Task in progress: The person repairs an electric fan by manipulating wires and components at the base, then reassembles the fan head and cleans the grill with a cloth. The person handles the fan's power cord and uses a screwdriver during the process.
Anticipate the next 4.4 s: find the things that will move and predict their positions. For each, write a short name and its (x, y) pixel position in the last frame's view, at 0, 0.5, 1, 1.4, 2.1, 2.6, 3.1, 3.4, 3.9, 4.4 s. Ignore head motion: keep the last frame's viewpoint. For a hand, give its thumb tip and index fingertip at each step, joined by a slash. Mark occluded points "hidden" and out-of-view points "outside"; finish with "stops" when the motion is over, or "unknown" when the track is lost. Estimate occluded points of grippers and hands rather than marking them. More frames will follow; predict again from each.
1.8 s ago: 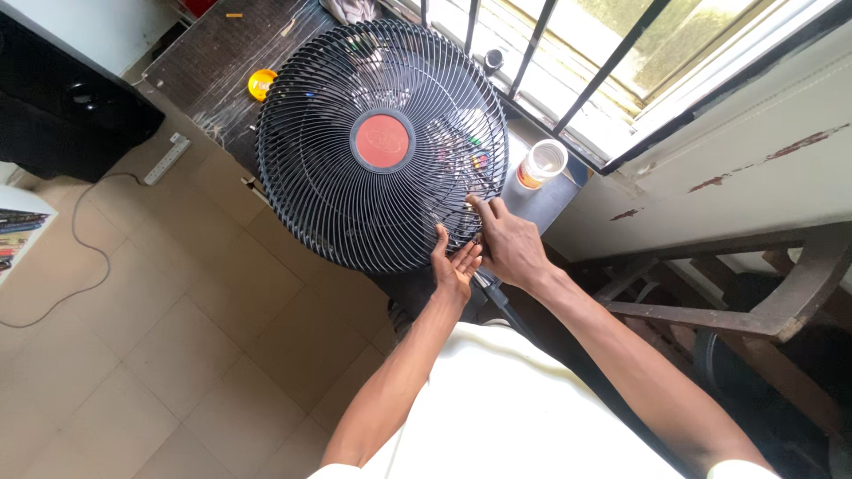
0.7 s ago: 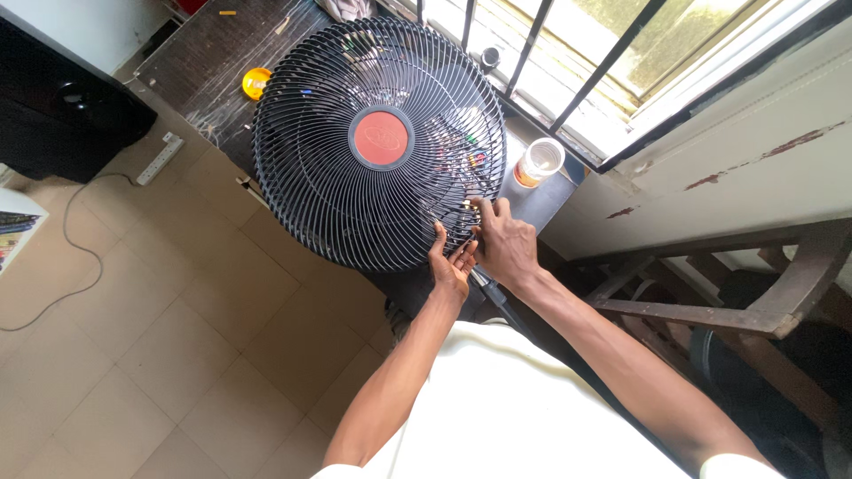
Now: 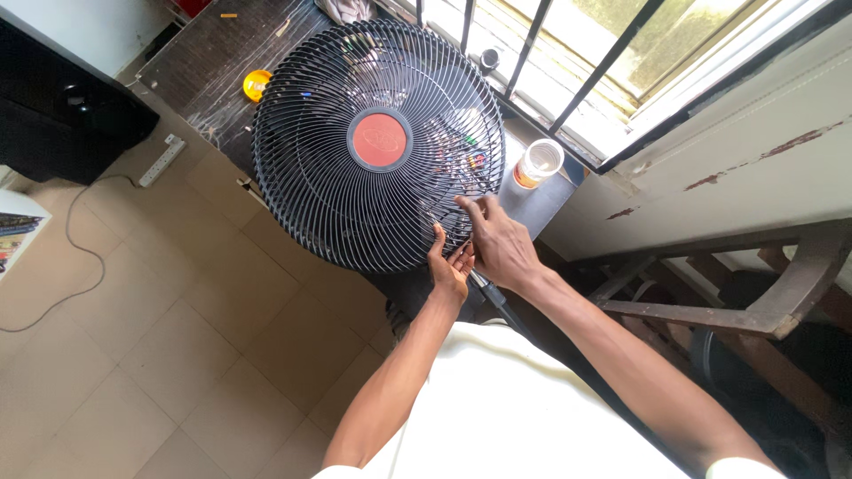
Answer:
black pedestal fan: (379, 144) (378, 144) (375, 144) (378, 143) (374, 148) (362, 154) stops
black-handled screwdriver: hidden hidden hidden hidden (481, 228) (501, 224) (466, 264) (334, 282) (144, 282) (90, 177)
left hand: (434, 228)/(452, 233) (432, 228)/(457, 235) (430, 228)/(451, 234) (431, 227)/(452, 233) (428, 230)/(459, 239) (436, 237)/(456, 245) (450, 270)/(459, 269) (323, 280)/(338, 278) (144, 280)/(157, 284) (94, 178)/(109, 182)
right hand: (478, 243)/(463, 197) (472, 234)/(474, 210) (478, 253)/(456, 204) (478, 241)/(469, 206) (476, 237)/(478, 203) (494, 233)/(490, 224) (458, 270)/(455, 272) (323, 290)/(328, 294) (140, 305)/(147, 299) (89, 186)/(96, 182)

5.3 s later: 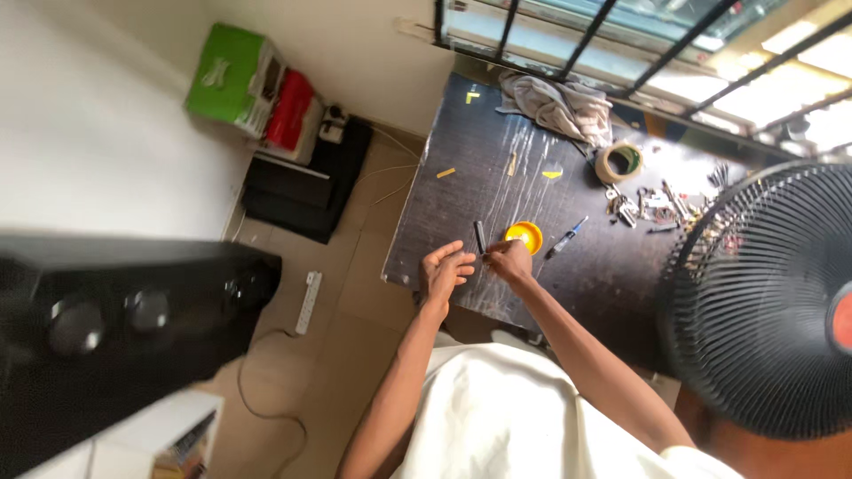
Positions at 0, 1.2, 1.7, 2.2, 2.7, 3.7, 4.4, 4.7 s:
black pedestal fan: (799, 306) (799, 306) (799, 306) (799, 306) (799, 306) (690, 219) (710, 210) (791, 168)
black-handled screwdriver: (481, 243) (467, 193) stops
left hand: (458, 256)/(461, 245) (625, 344)/(613, 338) (810, 474)/(765, 438) outside outside (803, 269)/(768, 272) (756, 273)/(754, 276) (819, 274)/(815, 281)
right hand: (487, 257)/(488, 252) (591, 361)/(597, 344) (749, 467)/(749, 446) (837, 442)/(845, 431) outside outside outside outside

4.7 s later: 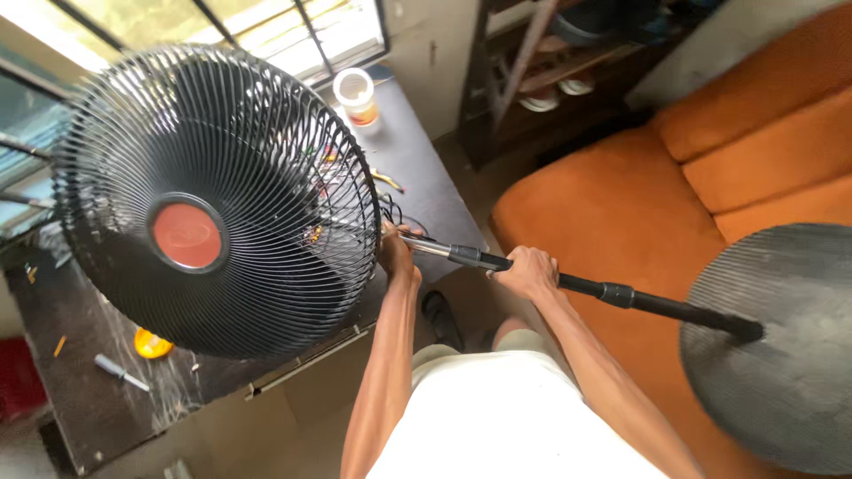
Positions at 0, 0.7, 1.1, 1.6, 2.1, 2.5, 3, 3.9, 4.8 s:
black pedestal fan: (210, 213) (251, 164) (280, 242) outside outside outside outside outside outside
left hand: (386, 224)/(397, 227) (416, 257)/(412, 257) (409, 322)/(407, 324) (334, 433)/(337, 435) outside outside outside outside outside
right hand: (490, 275)/(504, 274) (456, 359)/(473, 361) (465, 378)/(451, 358) (318, 443)/(299, 449) outside outside outside outside outside

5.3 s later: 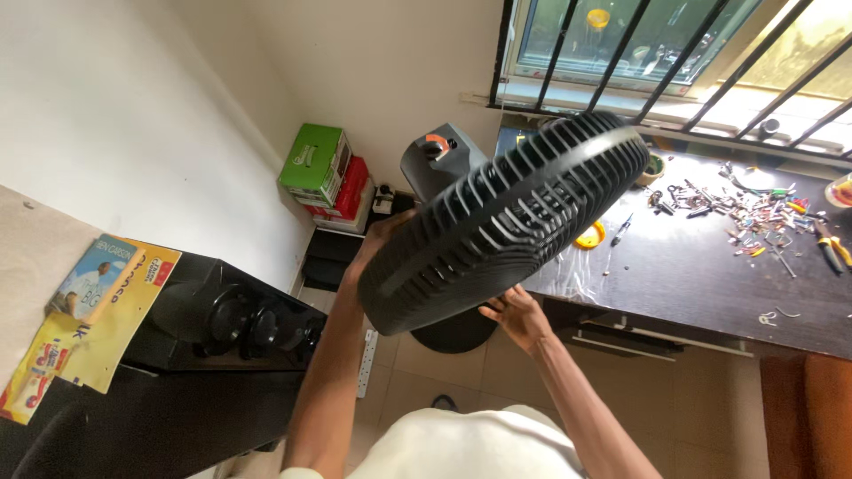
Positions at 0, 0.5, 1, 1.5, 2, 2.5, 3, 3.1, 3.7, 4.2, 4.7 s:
black pedestal fan: (486, 220) (495, 210) (446, 214) (400, 211) (361, 244) (372, 239) (330, 227) (322, 212) (345, 194) stops
fan power cord: hidden hidden hidden hidden hidden hidden (427, 263) (420, 267) (410, 277) (423, 279) (429, 272)
left hand: (415, 230)/(421, 223) (400, 297)/(406, 289) (408, 313)/(412, 284) (375, 265)/(376, 244) (364, 293)/(381, 265) (403, 305)/(422, 276) (336, 297)/(354, 270) (312, 308)/(328, 280) (355, 307)/(374, 299) (434, 295)/(396, 272) (443, 292)/(401, 293)
right hand: (506, 292)/(498, 279) (596, 180)/(572, 178) (563, 170)/(540, 178) (549, 246)/(516, 238) (507, 289)/(468, 267) (453, 141)/(426, 157) (434, 163)/(416, 159) (438, 171)/(421, 169) (447, 223)/(468, 210) (466, 284)/(462, 280) (506, 293)/(500, 289)

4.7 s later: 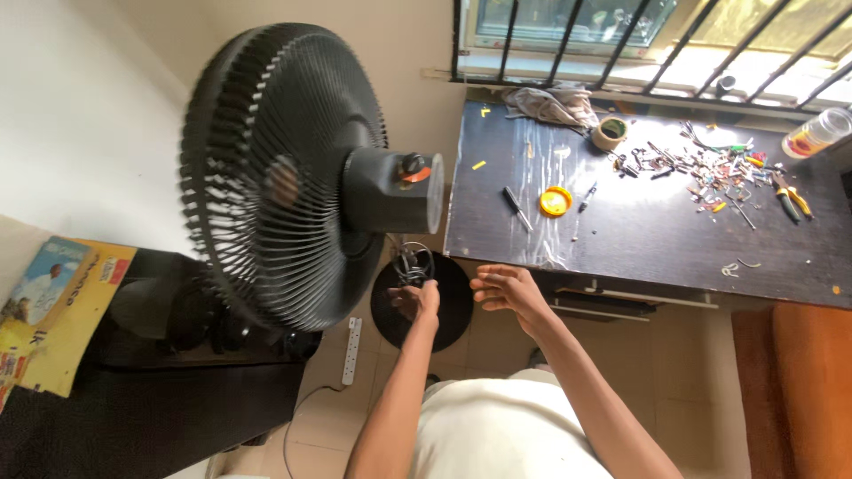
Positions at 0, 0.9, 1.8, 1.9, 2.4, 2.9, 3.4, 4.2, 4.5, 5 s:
black pedestal fan: (306, 184) (306, 184) (306, 184) (306, 184) (306, 184) (306, 184) (306, 184) (307, 177) (302, 165) (314, 171)
fan power cord: (413, 265) (384, 249) (384, 249) (384, 249) (384, 249) (384, 249) (384, 249) hidden hidden hidden
small metal screw: hidden hidden hidden hidden (656, 157) (613, 169) (518, 220) (398, 162) (398, 155) (406, 159)
left hand: (429, 283)/(386, 288) (683, 237)/(682, 259) (686, 160)/(668, 164) (676, 167)/(656, 167) (648, 187)/(637, 187) (612, 161)/(606, 164) (504, 235)/(515, 232) (413, 158)/(371, 146) (403, 160)/(376, 131) (418, 155)/(393, 139)
right hand: (485, 274)/(480, 271) (691, 221)/(687, 223) (676, 143)/(667, 147) (669, 153)/(668, 145) (670, 158)/(665, 154) (640, 154)/(627, 153) (535, 214)/(521, 213) (392, 123)/(388, 122) (395, 138)/(385, 131) (414, 146)/(398, 137)

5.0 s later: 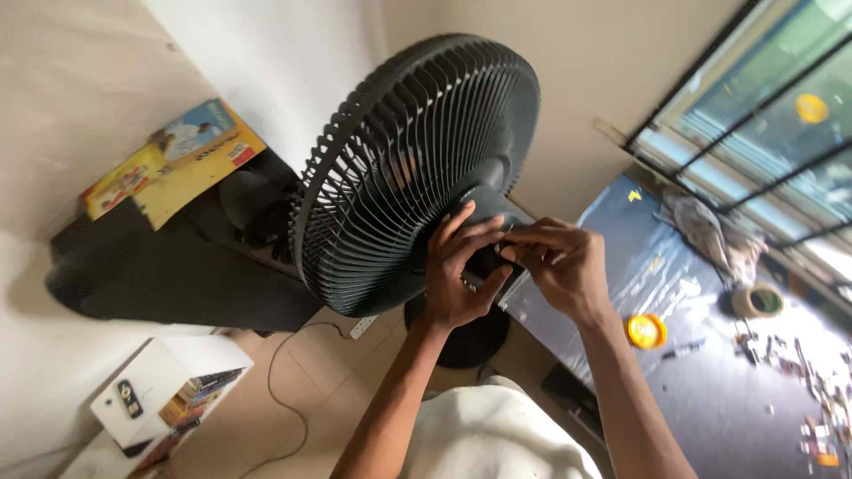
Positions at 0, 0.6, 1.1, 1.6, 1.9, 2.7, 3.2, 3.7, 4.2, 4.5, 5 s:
black pedestal fan: (423, 186) (419, 204) stops
fan power cord: hidden hidden hidden (453, 297) (465, 315) (532, 351) (537, 352) (532, 349) (520, 356) (522, 355) (513, 357)
small metal screw: (502, 247) (494, 271) (511, 253) stops
left hand: (511, 266)/(500, 233) (481, 302)/(484, 266) (426, 329)/(435, 313) (440, 328)/(433, 297) (447, 325)/(435, 293) (526, 352)/(531, 343) (527, 365)/(532, 337) (526, 360)/(530, 357) (521, 357)/(526, 344) (527, 363)/(526, 345) (523, 369)/(521, 341)
right hand: (514, 251)/(506, 234) (494, 284)/(490, 267) (498, 345)/(494, 315) (444, 312)/(459, 287) (468, 318)/(473, 316) (568, 376)/(561, 359) (574, 371)/(568, 358) (574, 360)/(560, 372) (550, 365)/(535, 382) (546, 360)/(536, 382) (539, 370)/(528, 372)

